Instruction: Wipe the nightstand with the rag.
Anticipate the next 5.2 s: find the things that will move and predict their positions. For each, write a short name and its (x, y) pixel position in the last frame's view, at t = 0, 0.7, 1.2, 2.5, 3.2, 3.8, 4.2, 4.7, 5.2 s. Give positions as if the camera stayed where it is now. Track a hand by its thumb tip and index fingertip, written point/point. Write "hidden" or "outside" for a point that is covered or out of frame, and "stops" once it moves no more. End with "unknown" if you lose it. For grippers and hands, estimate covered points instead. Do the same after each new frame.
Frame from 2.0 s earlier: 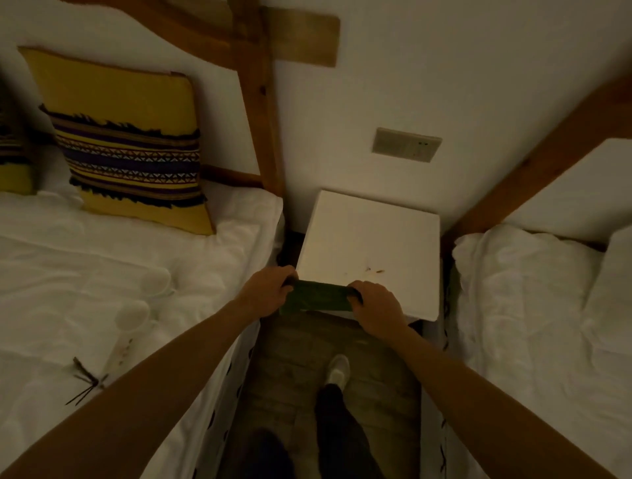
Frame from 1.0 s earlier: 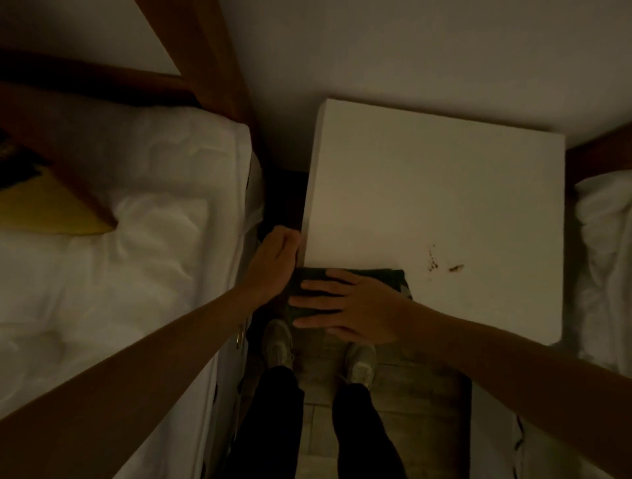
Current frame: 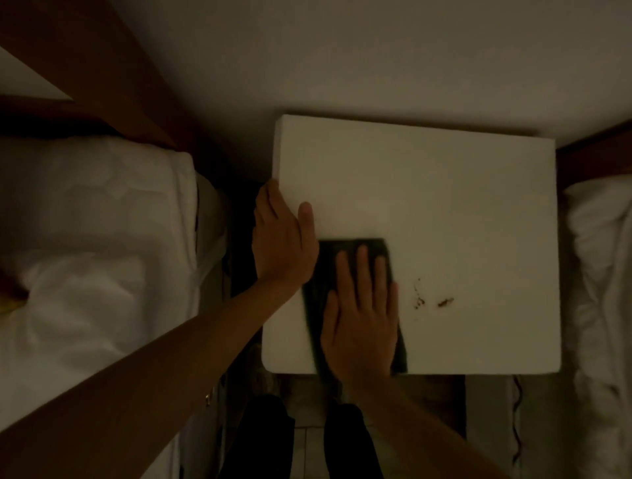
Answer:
dark green rag: (354, 301) (434, 209) (386, 283) (526, 235) (494, 338) (349, 338) (325, 352) (416, 396) hidden
left hand: (305, 202)/(273, 182) (368, 202)/(353, 158) (363, 194)/(351, 158) (387, 218)/(393, 182) (379, 216)/(388, 186) (361, 253)/(369, 220) (306, 317)/(310, 275) (391, 435)/(376, 418) unknown
right hand: (336, 295)/(349, 258) (440, 191)/(468, 170) (356, 264)/(366, 225) (526, 210)/(536, 182) (486, 337)/(519, 332) (298, 348)/(343, 319) (313, 377)/(298, 366) (433, 464)/(405, 437) unknown

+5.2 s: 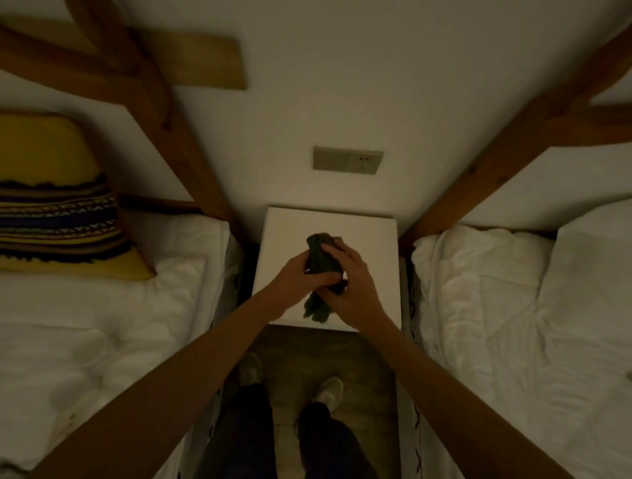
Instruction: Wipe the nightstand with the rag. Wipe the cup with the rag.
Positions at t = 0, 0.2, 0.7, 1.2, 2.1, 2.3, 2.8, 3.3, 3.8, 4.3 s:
dark green rag: (322, 274) (321, 230) (292, 201) (215, 126) (135, 129) (103, 140) (17, 174) (79, 276) (148, 305) (135, 304)
white ceramic cup: (92, 348) (92, 348) (92, 348) (92, 348) (92, 348) (92, 348) (92, 348) (92, 348) (92, 348) (89, 334)
left hand: (340, 275)/(335, 254) (326, 242)/(326, 217) (277, 201)/(263, 118) (194, 132)/(193, 101) (70, 101)/(114, 105) (78, 147)/(101, 95) outside/(34, 159) (26, 293)/(48, 294) (119, 341)/(85, 330) (117, 339)/(80, 323)
right hand: (317, 285)/(324, 248) (318, 249)/(352, 199) (327, 181)/(317, 152) (239, 131)/(243, 108) (209, 123)/(135, 98) (162, 137)/(82, 99) outside/(16, 125) (64, 241)/(80, 254) (136, 279)/(149, 284) (124, 281)/(129, 284)

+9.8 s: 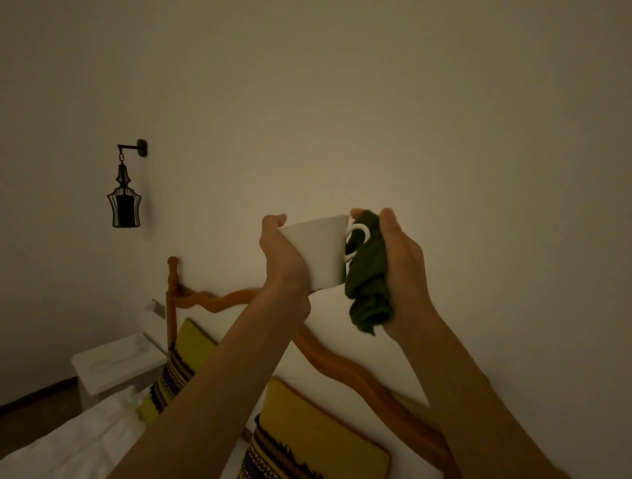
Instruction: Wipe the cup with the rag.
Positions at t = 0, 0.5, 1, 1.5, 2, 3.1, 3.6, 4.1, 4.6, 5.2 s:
dark green rag: (368, 272) (354, 258) (329, 290) (358, 266) (353, 283) outside outside outside outside (297, 446)
white ceramic cup: (318, 252) (314, 231) (294, 229) (304, 256) (312, 308) outside outside outside stops
white ceramic cup: hidden hidden hidden hidden hidden outside outside outside outside (262, 439)
left hand: (283, 218)/(309, 235) (329, 212)/(336, 224) (317, 213)/(301, 227) (331, 253)/(313, 233) (326, 318)/(321, 278) outside outside outside outside (272, 425)/(259, 397)
right hand: (387, 211)/(353, 220) (375, 215)/(387, 211) (332, 254)/(336, 252) (379, 225)/(380, 226) (358, 247)/(367, 246) outside outside outside outside (293, 413)/(296, 396)

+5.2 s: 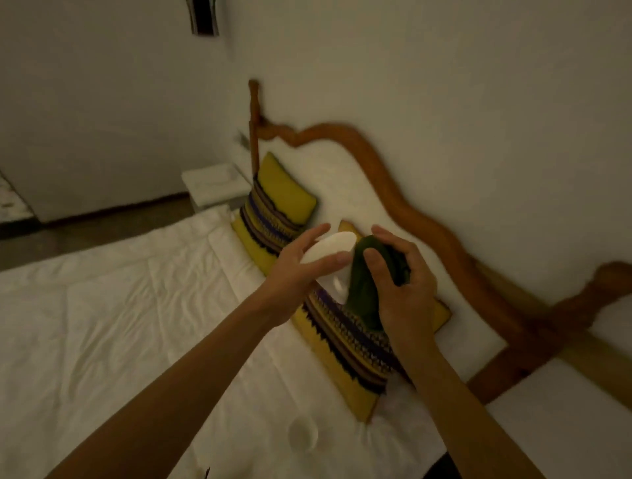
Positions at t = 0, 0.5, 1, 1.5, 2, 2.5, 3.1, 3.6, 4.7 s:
dark green rag: (370, 281) (485, 156) (518, 133) (452, 127) (467, 132) (563, 73) (533, 62) (510, 100) (518, 127)
white ceramic cup: (332, 265) (369, 216) (447, 112) (421, 64) (428, 64) (498, 36) (439, 65) (425, 72) (476, 40)
right hand: (372, 248)/(378, 231) (449, 132)/(478, 101) outside/(586, 3) outside outside outside outside outside outside

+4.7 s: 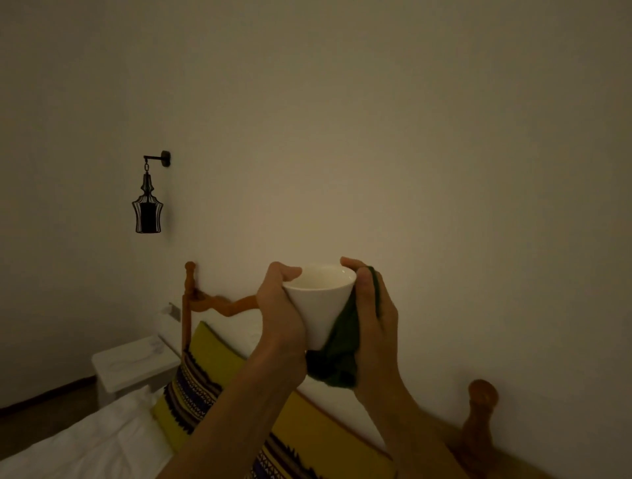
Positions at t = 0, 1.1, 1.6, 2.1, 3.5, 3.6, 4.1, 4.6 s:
dark green rag: (344, 336) (336, 358) (347, 345) (326, 339) (322, 365) (310, 398) outside outside
white ceramic cup: (319, 302) (302, 309) (308, 311) (306, 295) (295, 317) (280, 341) outside outside
left hand: (290, 267)/(315, 280) (278, 277)/(299, 296) (277, 278)/(314, 286) (287, 251)/(311, 268) (288, 302)/(283, 301) (283, 324)/(274, 321) outside outside
right hand: (362, 275)/(346, 261) (332, 299)/(317, 305) (346, 279)/(331, 283) (345, 279)/(328, 296) (328, 322)/(324, 322) (316, 352)/(313, 353) outside outside

